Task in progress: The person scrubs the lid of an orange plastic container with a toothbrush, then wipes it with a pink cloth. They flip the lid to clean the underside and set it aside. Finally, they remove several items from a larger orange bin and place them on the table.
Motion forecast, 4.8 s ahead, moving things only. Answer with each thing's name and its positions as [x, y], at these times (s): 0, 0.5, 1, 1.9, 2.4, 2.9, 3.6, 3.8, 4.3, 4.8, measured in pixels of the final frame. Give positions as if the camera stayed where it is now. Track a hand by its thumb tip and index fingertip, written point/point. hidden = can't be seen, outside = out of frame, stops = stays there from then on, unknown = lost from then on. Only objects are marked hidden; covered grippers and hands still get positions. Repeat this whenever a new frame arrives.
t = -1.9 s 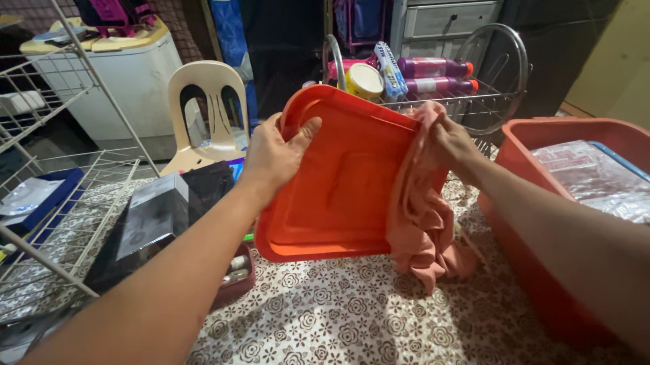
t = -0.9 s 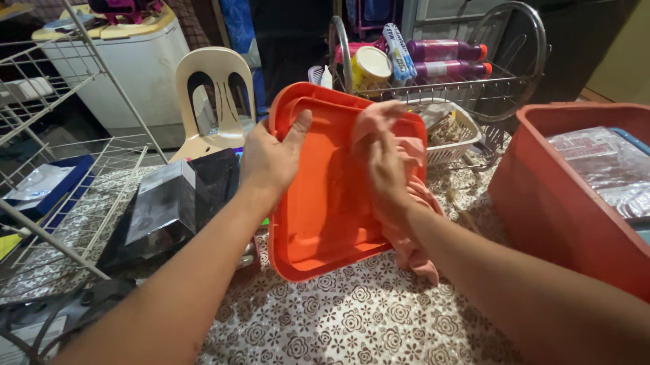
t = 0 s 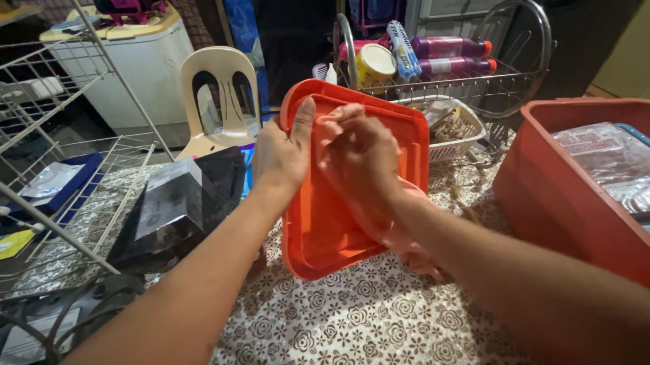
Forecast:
orange plastic lid with yellow handle: [350, 172] [351, 171] [354, 171] [349, 173] [344, 176] [343, 182] [338, 195] [337, 198] [334, 205] [353, 194]
pink cloth: [381, 203] [410, 224] [411, 225] [432, 220] [407, 240] [432, 241] [423, 229] [426, 238] [425, 237] [423, 243]
left hand: [311, 104]/[298, 136] [311, 96]/[297, 121] [313, 98]/[300, 123] [306, 106]/[292, 126] [296, 111]/[274, 140] [288, 116]/[274, 141] [280, 134]/[266, 159] [276, 137]/[269, 161] [270, 149]/[266, 172] [293, 139]/[284, 160]
right hand: [329, 131]/[330, 133] [326, 197]/[329, 198] [331, 198]/[332, 200] [374, 229]/[369, 220] [335, 251]/[331, 258] [401, 214]/[387, 219] [395, 169]/[386, 166] [400, 205]/[388, 202] [391, 187]/[382, 184] [443, 170]/[448, 159]

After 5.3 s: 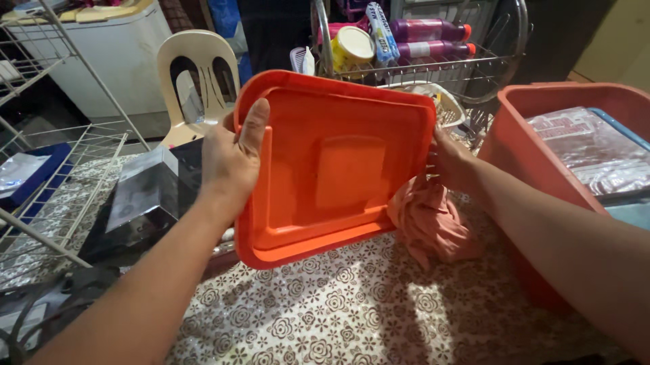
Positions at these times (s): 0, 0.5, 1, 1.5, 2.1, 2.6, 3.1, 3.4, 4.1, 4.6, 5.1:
orange plastic lid with yellow handle: [333, 166] [301, 141] [261, 138] [223, 170] [196, 164] [195, 169] [198, 172] [210, 173] [206, 177] stops
pink cloth: [429, 221] [429, 221] [429, 221] [429, 221] [429, 221] [429, 221] [429, 221] [429, 221] [405, 229] [381, 197] [296, 150]
left hand: [265, 106]/[264, 122] [147, 95]/[129, 64] [44, 95]/[107, 104] [12, 143]/[22, 149] [75, 168]/[91, 166] [95, 184]/[102, 174] [95, 192]/[93, 177] [122, 185]/[103, 167] [289, 186]/[266, 159] [393, 209]/[366, 153] [289, 146]/[278, 109]
right hand: [437, 126]/[411, 149] [431, 102]/[397, 116] [418, 118]/[372, 122] [344, 155]/[335, 162] [279, 156]/[274, 147] [264, 161]/[265, 147] [264, 169]/[261, 160] [286, 176]/[287, 157] [373, 229]/[373, 191] [377, 154]/[374, 152] [297, 101]/[292, 117]

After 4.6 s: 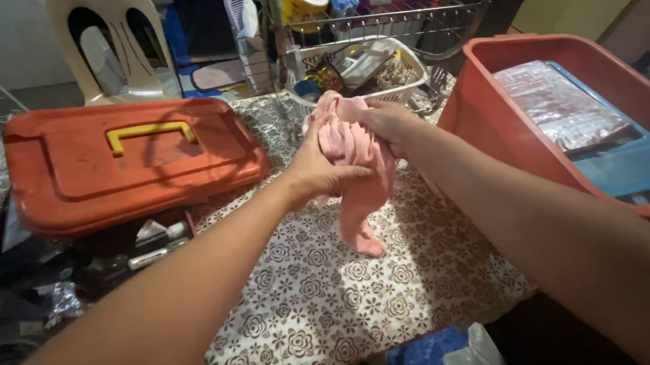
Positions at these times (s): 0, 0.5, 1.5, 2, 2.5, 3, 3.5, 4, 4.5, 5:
pink cloth: [350, 157] [241, 115] [121, 150] [141, 143] [174, 136] stops
yellow and white toothbrush: hidden hidden hidden hidden hidden [413, 157] [402, 150] [228, 97] [76, 126] [82, 137]
left hand: [369, 174]/[332, 111] [238, 112]/[216, 65] [99, 156]/[46, 91] [185, 129]/[138, 83] [359, 145]/[335, 112] [415, 178]/[395, 148] [402, 179]/[380, 150] [258, 129]/[219, 101] [93, 150]/[50, 128] [108, 169]/[78, 146]
right hand: [344, 111]/[340, 109] [240, 51]/[237, 73] [102, 103]/[93, 116] [187, 94]/[190, 107] [358, 116]/[353, 116] [435, 170]/[431, 175] [428, 168]/[426, 171] [255, 119]/[241, 121] [90, 153]/[83, 155] [97, 156]/[92, 168]

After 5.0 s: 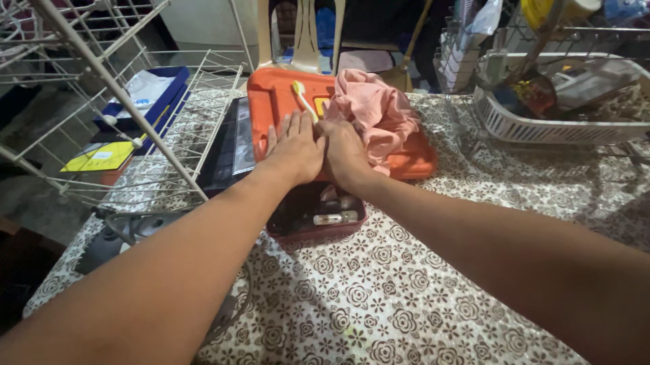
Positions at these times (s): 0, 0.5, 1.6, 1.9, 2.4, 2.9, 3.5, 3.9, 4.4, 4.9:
yellow and white toothbrush: [306, 104] [341, 100] stops
brown plastic-covered notebook: outside outside outside outside outside outside outside [581, 246] [568, 254] [595, 274]
left hand: [324, 139]/[304, 112] [421, 94]/[395, 55] outside outside outside outside outside/[643, 192] [540, 247]/[538, 232] [527, 253]/[521, 237] outside
right hand: [324, 126]/[313, 134] [408, 108]/[404, 93] outside outside outside outside outside [632, 269]/[626, 272] [612, 275]/[618, 274] outside

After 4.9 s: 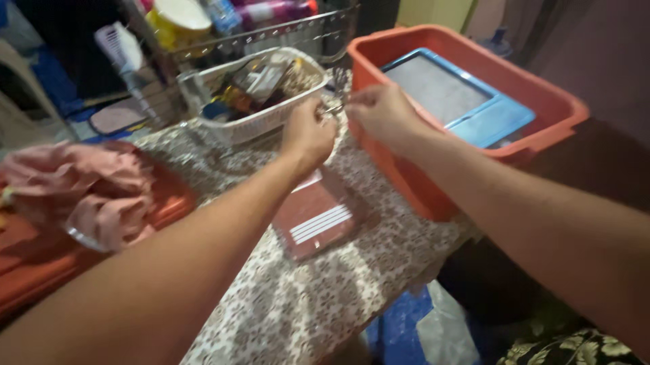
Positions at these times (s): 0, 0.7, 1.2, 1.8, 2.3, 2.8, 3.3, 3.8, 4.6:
blue-framed black writing board: [455, 99] [445, 94] [452, 85] [450, 17] [327, 98] [323, 174] [321, 205] [325, 202] [346, 209]
left hand: [330, 119]/[327, 112] [443, 87]/[431, 88] [439, 90]/[430, 91] [396, 21]/[348, 2] [286, 100]/[237, 87] [291, 170]/[256, 158] [290, 202]/[266, 205] [294, 184]/[268, 188] [433, 43]/[402, 40]
right hand: [348, 109]/[349, 101] [471, 76]/[477, 79] [464, 65]/[475, 77] outside/[487, 5] [368, 75]/[378, 81] [362, 155]/[373, 153] [350, 183]/[352, 184] [345, 171]/[349, 168] [443, 67]/[439, 71]

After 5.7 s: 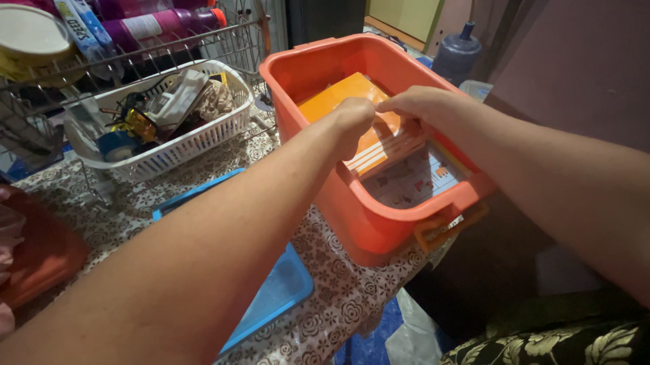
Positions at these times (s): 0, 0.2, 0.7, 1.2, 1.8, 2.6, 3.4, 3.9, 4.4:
stack of notebooks with orange cover: [361, 122] [362, 118] [361, 118] [379, 87] [266, 82] [229, 244] [267, 255] stops
left hand: [372, 126]/[376, 132] [374, 140]/[379, 135] [367, 147]/[378, 134] [365, 96]/[351, 107] [232, 71]/[219, 96] [208, 251]/[198, 252] [262, 125]/[217, 109] [382, 86]/[376, 90] [373, 134]/[371, 133]
right hand: [377, 105]/[391, 119] [379, 102]/[391, 112] [374, 105]/[385, 114] [404, 72]/[404, 84] [303, 46]/[310, 60] [255, 226]/[273, 233] [263, 125]/[268, 117] [394, 89]/[394, 95] [391, 92]/[395, 98]

